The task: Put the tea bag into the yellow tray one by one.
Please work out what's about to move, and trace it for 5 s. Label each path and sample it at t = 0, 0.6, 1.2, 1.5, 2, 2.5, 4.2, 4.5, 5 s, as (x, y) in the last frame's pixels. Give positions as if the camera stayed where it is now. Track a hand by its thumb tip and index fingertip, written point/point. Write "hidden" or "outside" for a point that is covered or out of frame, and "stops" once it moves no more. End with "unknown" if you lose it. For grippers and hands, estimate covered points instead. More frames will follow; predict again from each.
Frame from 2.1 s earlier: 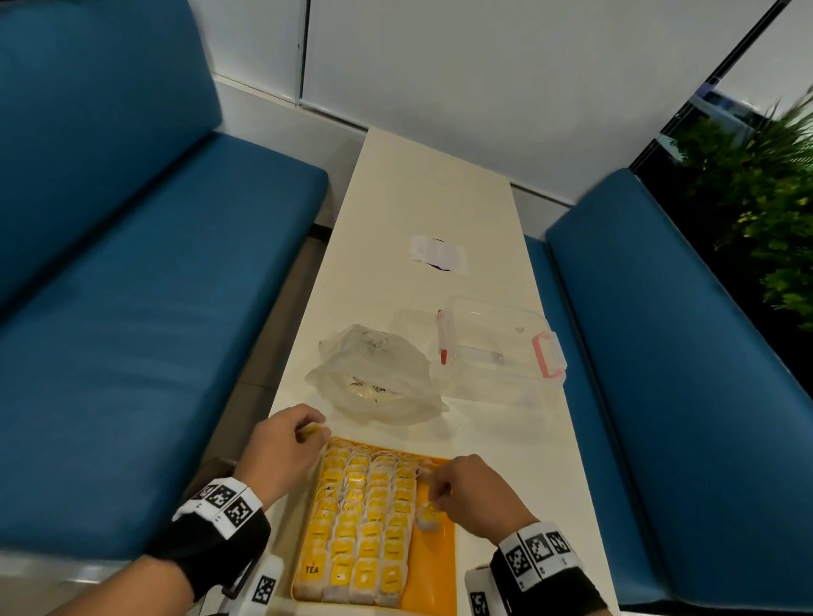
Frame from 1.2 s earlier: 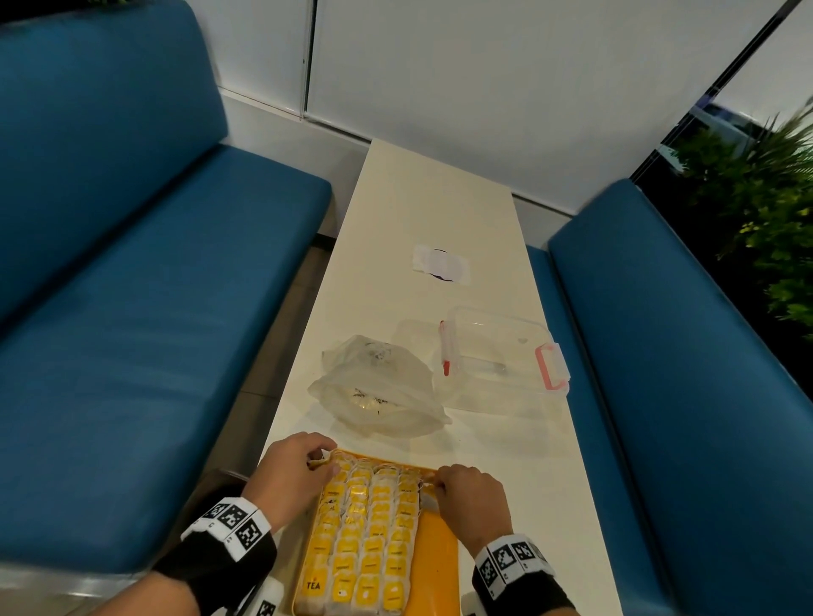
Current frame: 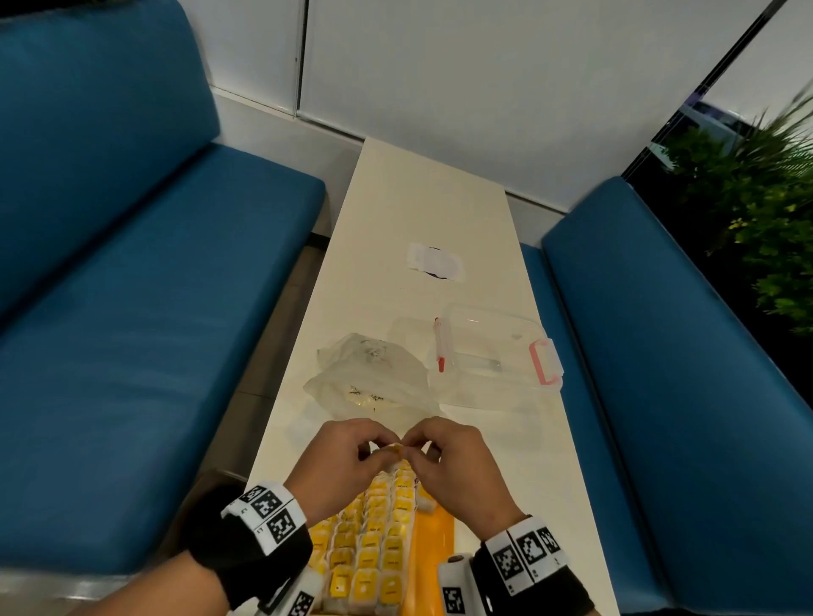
translucent plastic bag: (371, 380) (371, 380) (371, 380) (371, 380) (386, 327) (372, 327) (313, 359) (301, 359) (310, 357)
yellow-tagged tea bag: (395, 448) (429, 545) (423, 504) stops
bunch of tea bags: hidden hidden hidden hidden (380, 348) hidden (339, 349) (328, 344) (334, 343)
left hand: (401, 452)/(405, 445) (327, 461)/(330, 441) (328, 461)/(331, 442) (326, 409)/(298, 393) (370, 313)/(380, 303) (358, 367)/(370, 356) (276, 336)/(264, 347) (287, 362)/(254, 354) (255, 347)/(250, 347)
right hand: (403, 448)/(401, 446) (440, 517)/(439, 531) (442, 485)/(438, 491) (422, 424)/(433, 401) (388, 357)/(414, 323) (385, 350)/(381, 349) (369, 381)/(369, 373) (363, 374)/(367, 370) (373, 370)/(371, 366)

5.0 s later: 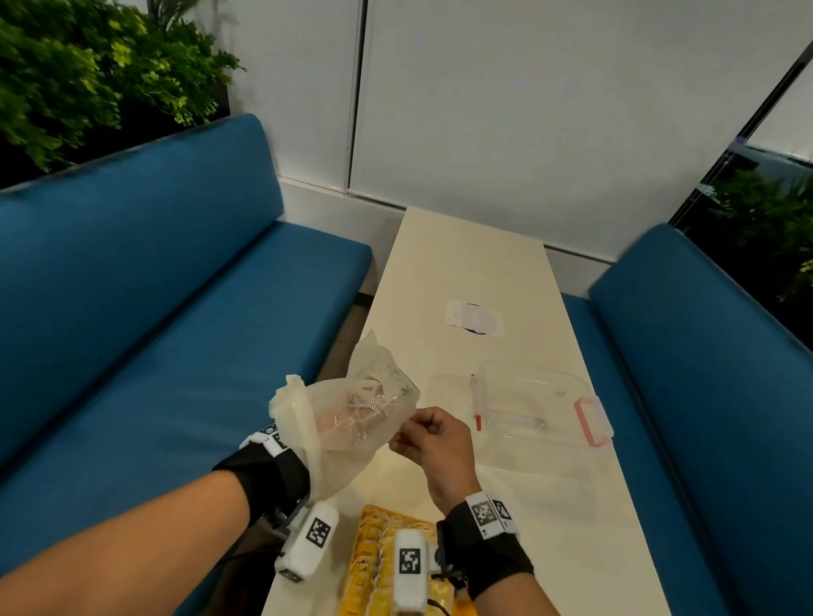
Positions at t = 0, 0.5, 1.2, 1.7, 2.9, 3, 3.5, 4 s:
translucent plastic bag: (346, 414) (345, 392) (421, 363) (388, 410) stops
bunch of tea bags: (370, 400) (373, 401) (379, 403) (381, 504) (388, 526) (389, 526) (341, 507) (356, 525)
yellow-tagged tea bag: hidden hidden hidden hidden (421, 508) (422, 510) (462, 579) (467, 609)
left hand: (299, 404)/(295, 404) (317, 381)/(304, 379) (402, 410)/(404, 407) (397, 528)/(402, 513) (415, 519)/(412, 517) (416, 514)/(419, 515) (366, 505)/(366, 506) (384, 536)/(381, 532)
right hand: (406, 427)/(404, 423) (416, 411)/(434, 396) (446, 397)/(447, 396) (397, 471)/(382, 450) (436, 500)/(420, 492) (435, 500)/(423, 494) (475, 553)/(462, 556) (483, 582)/(471, 586)

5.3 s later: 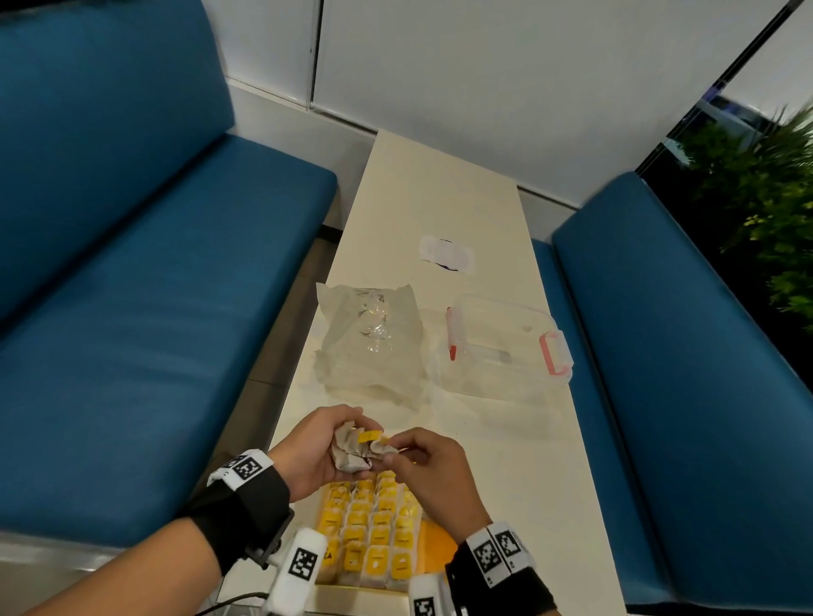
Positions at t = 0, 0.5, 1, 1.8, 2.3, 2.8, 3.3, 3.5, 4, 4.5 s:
bunch of tea bags: (352, 450) (364, 435) (379, 436) (339, 434) (346, 449) (373, 448) (369, 449) (367, 429) (348, 429) (331, 430)
yellow-tagged tea bag: (375, 441) (398, 436) (410, 437) (433, 528) (434, 515) (434, 512) (435, 508) (435, 508) hidden hidden
yellow-tagged tea bag: hidden hidden hidden hidden hidden hidden (405, 429) (404, 427) (442, 525) (432, 536)
left hand: (364, 412)/(382, 432) (398, 438)/(393, 441) (411, 447)/(405, 441) (362, 440)/(363, 437) (371, 404)/(371, 430) (375, 373)/(408, 421) (396, 430)/(393, 435) (397, 432)/(392, 431) (352, 429)/(351, 417) (343, 442)/(351, 426)
right hand: (386, 458)/(385, 452) (408, 453)/(406, 438) (425, 433)/(419, 433) (449, 500)/(439, 508) (451, 488)/(442, 489) (386, 439)/(366, 420) (410, 430)/(407, 412) (416, 424)/(416, 417) (456, 512)/(444, 518) (446, 497)/(440, 506)

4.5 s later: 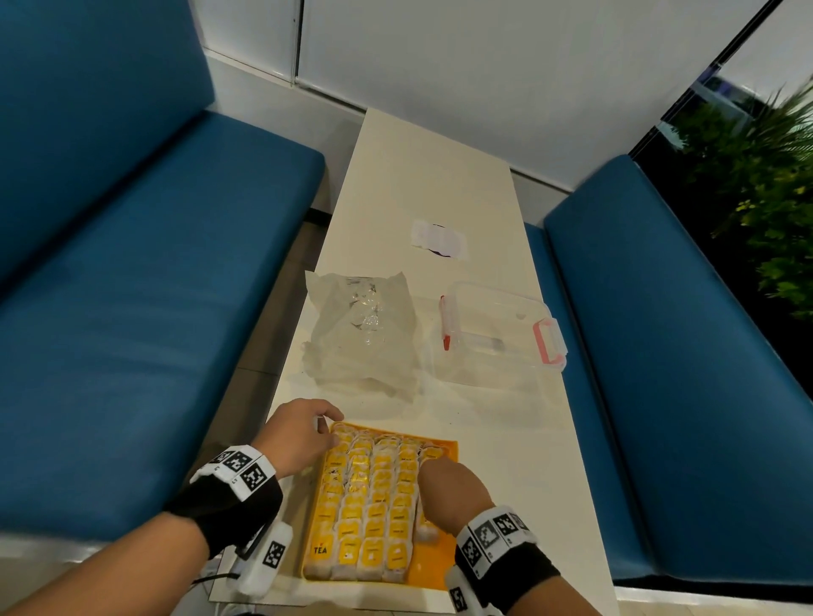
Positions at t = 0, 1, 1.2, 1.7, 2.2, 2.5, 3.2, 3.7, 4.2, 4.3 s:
bunch of tea bags: (323, 424) (358, 429) (365, 425) hidden hidden hidden hidden hidden hidden hidden
yellow-tagged tea bag: hidden hidden hidden (379, 424) (390, 421) (406, 430) (430, 473) (425, 558) hidden hidden
yellow-tagged tea bag: hidden hidden hidden (364, 408) (369, 402) (358, 402) (341, 431) (334, 440) stops
left hand: (336, 436)/(344, 419) (355, 376)/(389, 417) (368, 382)/(391, 413) (379, 422)/(377, 406) (374, 403)/(372, 401) (360, 398)/(361, 394) (346, 429)/(340, 428) (347, 447)/(338, 443) stops
right hand: (441, 489)/(434, 498) (342, 447)/(351, 430) (365, 421)/(362, 417) (383, 418)/(386, 400) (400, 425)/(394, 401) (425, 428)/(414, 420) (447, 464)/(441, 466) (439, 530)/(436, 540) (433, 498)/(422, 490) (434, 497)/(422, 492)

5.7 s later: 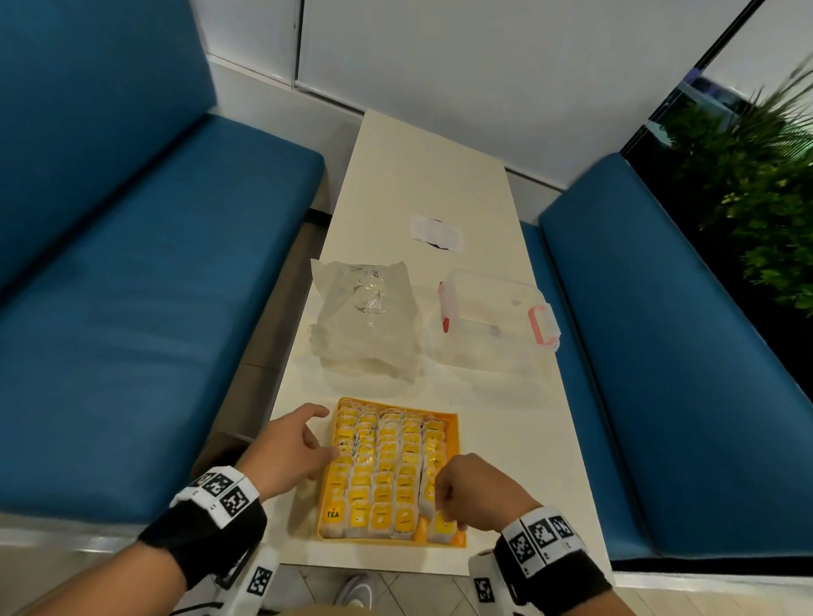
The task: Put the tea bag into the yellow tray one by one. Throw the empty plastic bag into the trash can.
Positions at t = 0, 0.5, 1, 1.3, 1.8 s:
yellow tray: (393, 472) (393, 472) (398, 474) (422, 478) (417, 480)
yellow-tagged tea bag: (442, 525) (429, 522) (435, 515) (459, 520) (457, 519)
left hand: (337, 450)/(333, 414) (334, 462)/(336, 425) (336, 461)/(339, 427) (365, 459)/(366, 431) (298, 330)/(291, 321)
right hand: (454, 505)/(447, 518) (444, 484)/(431, 484) (466, 472)/(468, 462) (488, 476)/(488, 467) (380, 322)/(411, 306)

